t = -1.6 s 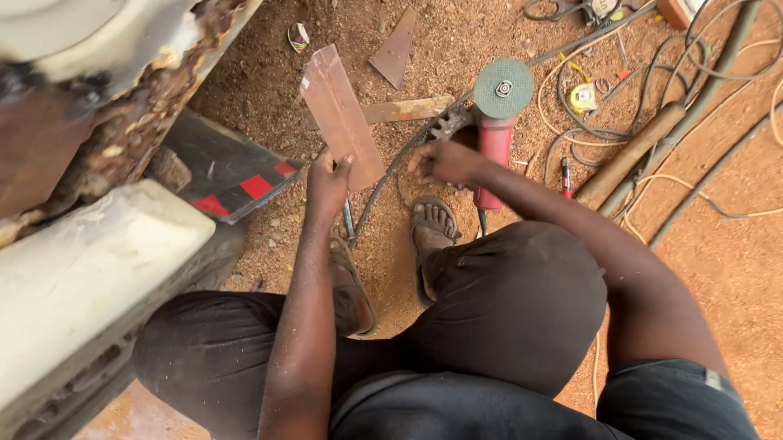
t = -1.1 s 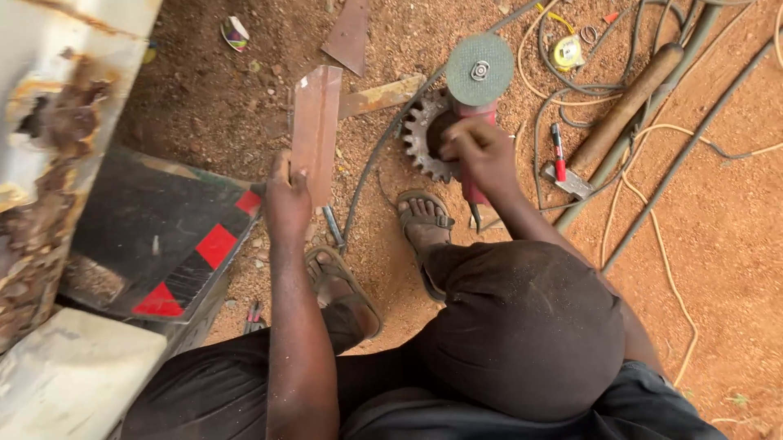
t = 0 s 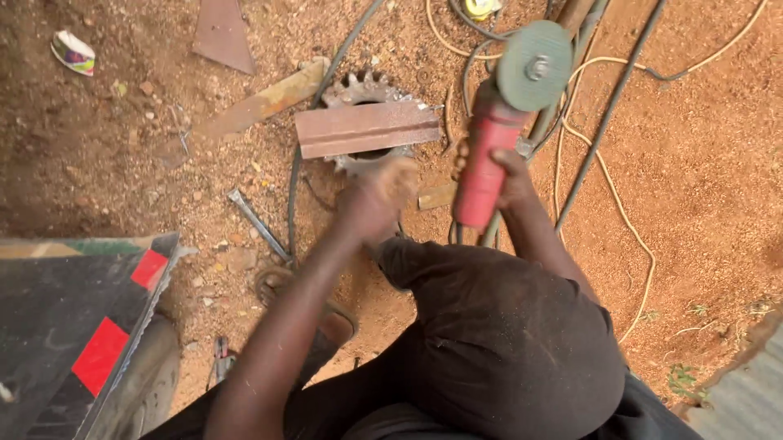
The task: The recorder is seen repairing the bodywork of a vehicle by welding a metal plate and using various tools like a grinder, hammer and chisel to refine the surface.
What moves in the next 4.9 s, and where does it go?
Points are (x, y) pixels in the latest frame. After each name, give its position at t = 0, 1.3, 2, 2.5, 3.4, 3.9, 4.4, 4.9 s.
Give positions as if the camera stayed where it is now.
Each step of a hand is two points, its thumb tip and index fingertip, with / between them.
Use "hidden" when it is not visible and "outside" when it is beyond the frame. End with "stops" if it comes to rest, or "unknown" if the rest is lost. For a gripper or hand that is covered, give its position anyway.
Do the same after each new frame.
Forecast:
rust-brown folded metal strip: (367, 128) (369, 119) (356, 122) (357, 120) (353, 121) (354, 128) (354, 128) (350, 118)
red angle grinder: (498, 132) (492, 175) (482, 168) (476, 164) (479, 175) (496, 142) (497, 132) (489, 145)
left hand: (418, 183)/(415, 169) (356, 141)/(364, 104) (360, 143)/(360, 103) (360, 139)/(359, 99) (358, 139)/(355, 97) (463, 237)/(482, 204) (421, 177)/(429, 148) (340, 150)/(322, 90)
right hand: (502, 155)/(469, 127) (478, 202)/(500, 161) (472, 196)/(504, 150) (468, 194)/(498, 150) (468, 210)/(488, 172) (485, 146)/(487, 130) (494, 140)/(484, 131) (478, 156)/(474, 138)

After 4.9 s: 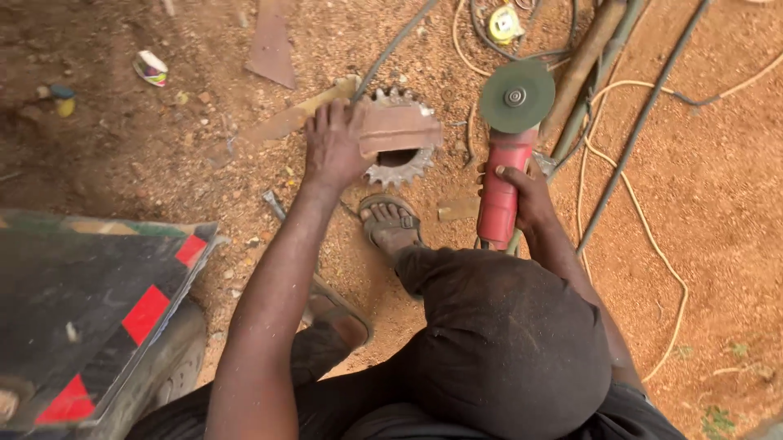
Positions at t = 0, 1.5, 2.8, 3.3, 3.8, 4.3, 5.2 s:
rust-brown folded metal strip: (382, 128) (199, 274) (283, 209) (250, 211) (225, 212) (249, 203) (334, 189)
red angle grinder: (509, 156) (380, 187) (390, 130) (404, 87) (371, 101) stops
blue steel chisel: (278, 209) (278, 209) (278, 209) (278, 209) (270, 213) (263, 217) (425, 139)
left hand: (371, 159)/(358, 104) (244, 245)/(224, 229) (269, 210)/(268, 205) (239, 219)/(278, 203) (227, 232)/(250, 211) (259, 231)/(263, 215) (326, 195)/(321, 197)
right hand: (499, 169)/(496, 152) (391, 158)/(401, 120) (415, 164)/(432, 141) (426, 140)/(450, 130) (322, 264)/(307, 250) (295, 254)/(292, 246) (375, 152)/(378, 135)

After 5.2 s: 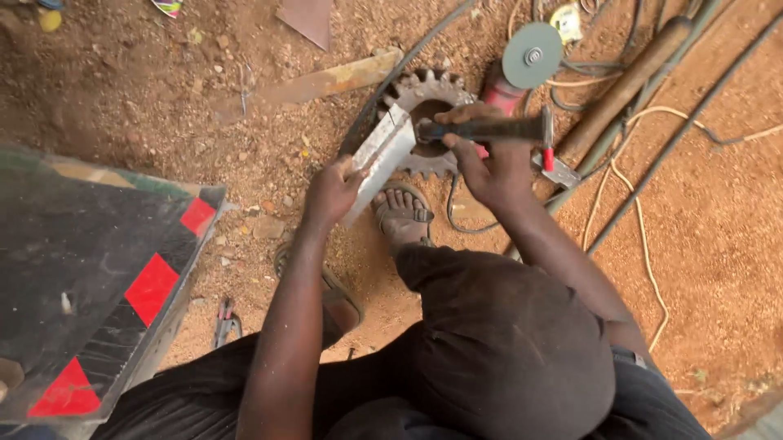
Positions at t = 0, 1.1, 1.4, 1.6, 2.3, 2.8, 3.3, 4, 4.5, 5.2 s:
rust-brown folded metal strip: (376, 163) (377, 168) (372, 160) (374, 165) (371, 152) (354, 151) (365, 161) stops
blue steel chisel: (486, 128) (414, 123) (408, 107) (426, 127) (479, 116) (480, 113) (454, 115) (420, 138) (401, 118) (397, 130)
left hand: (362, 167)/(354, 168) (363, 164)/(356, 152) (363, 163)/(358, 155) (363, 164)/(352, 155) (359, 169)/(356, 154) (373, 183)/(340, 146) (367, 163)/(340, 141) (372, 165)/(343, 144) (372, 164)/(353, 146) (369, 160)/(347, 133)
right hand: (444, 134)/(451, 118) (398, 119)/(397, 104) (396, 114)/(393, 96) (401, 110)/(399, 95) (448, 117)/(453, 108) (450, 112)/(453, 104) (424, 115)/(429, 103) (385, 128)/(394, 108) (398, 129)/(392, 112) (388, 132)/(389, 118)

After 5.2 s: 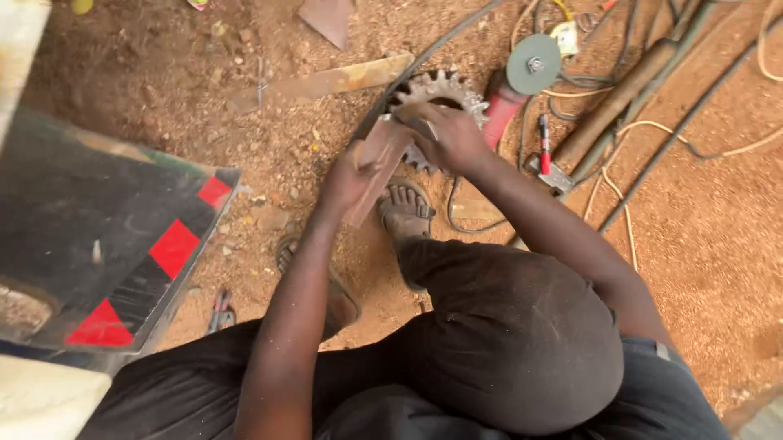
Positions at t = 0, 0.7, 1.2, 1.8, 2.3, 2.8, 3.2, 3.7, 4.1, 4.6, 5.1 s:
rust-brown folded metal strip: (376, 169) (367, 156) (363, 154) (358, 153) (369, 157) (366, 166) (370, 163) (380, 162) (375, 167) (372, 162) (379, 152)
blue steel chisel: (420, 125) (455, 139) (424, 134) (421, 132) (443, 130) (425, 135) (437, 131) (472, 125) (472, 125) (421, 141) (445, 141)
left hand: (381, 162)/(361, 137) (366, 157)/(358, 126) (369, 158)/(357, 125) (366, 156)/(352, 123) (370, 156)/(350, 132) (366, 158)/(350, 134) (370, 161)/(348, 136) (384, 157)/(382, 152) (383, 168)/(359, 159) stops
right hand: (406, 131)/(409, 118) (417, 129)/(414, 120) (410, 139)/(405, 124) (411, 133)/(408, 120) (418, 123)/(421, 105) (414, 132)/(411, 113) (420, 133)/(416, 115) (443, 133)/(445, 121) (445, 133)/(448, 122) (407, 147)/(408, 137) (412, 147)/(411, 138)

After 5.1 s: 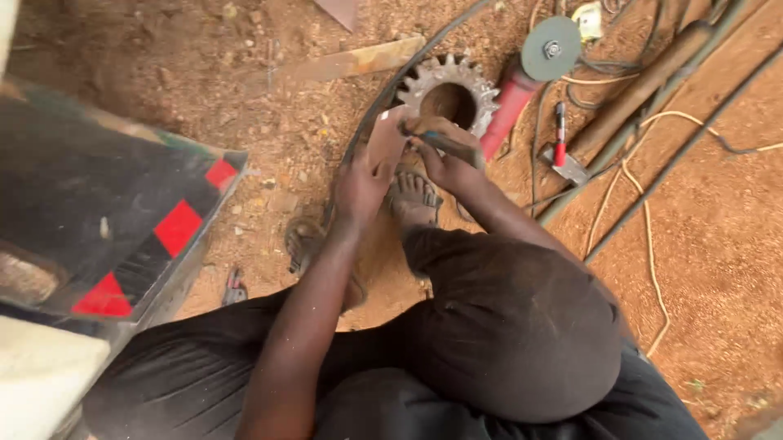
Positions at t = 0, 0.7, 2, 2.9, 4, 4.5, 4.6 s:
rust-brown folded metal strip: (383, 153) (369, 174) (377, 152) (371, 158) (245, 192) (22, 230) outside
blue steel chisel: (445, 143) (485, 121) (469, 122) (439, 126) (409, 136) (447, 126) (447, 126)
left hand: (385, 171)/(363, 158) (371, 165)/(388, 181) (381, 172)/(371, 151) (380, 166)/(366, 141) (313, 222)/(245, 205) outside (1, 314)/outside
right hand: (412, 150)/(411, 140) (453, 132)/(456, 123) (440, 131)/(439, 124) (426, 130)/(436, 126) (423, 174)/(422, 134) (185, 126)/(169, 76) (104, 74)/(66, 5)

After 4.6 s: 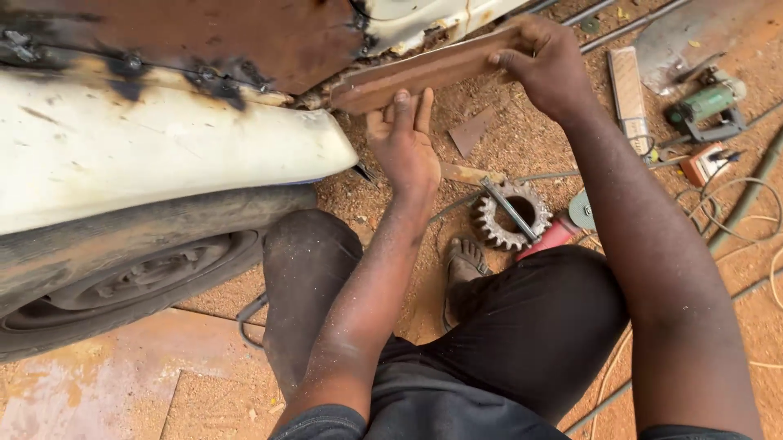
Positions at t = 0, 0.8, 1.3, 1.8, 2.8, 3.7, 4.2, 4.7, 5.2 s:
rust-brown folded metal strip: (428, 70) (410, 65) (407, 65) (401, 65) (404, 73) (388, 85) (389, 73) stops
blue steel chisel: (509, 210) (509, 210) (509, 210) (509, 210) (509, 210) (517, 189) (588, 77) (525, 60) (499, 75)
left hand: (402, 99)/(388, 91) (390, 90)/(418, 85) (400, 91)/(410, 86) (397, 87)/(411, 81) (391, 82)/(407, 71) (375, 90)/(415, 76) (377, 80)/(408, 65) (375, 83)/(405, 69) (374, 87)/(405, 68)
right hand: (493, 56)/(494, 42) (478, 24)/outside (477, 24)/(489, 1) (467, 16)/outside (473, 12)/(478, 18) (513, 202)/(523, 193) (565, 123)/(565, 101) (522, 116)/(529, 70) (511, 130)/(525, 83)

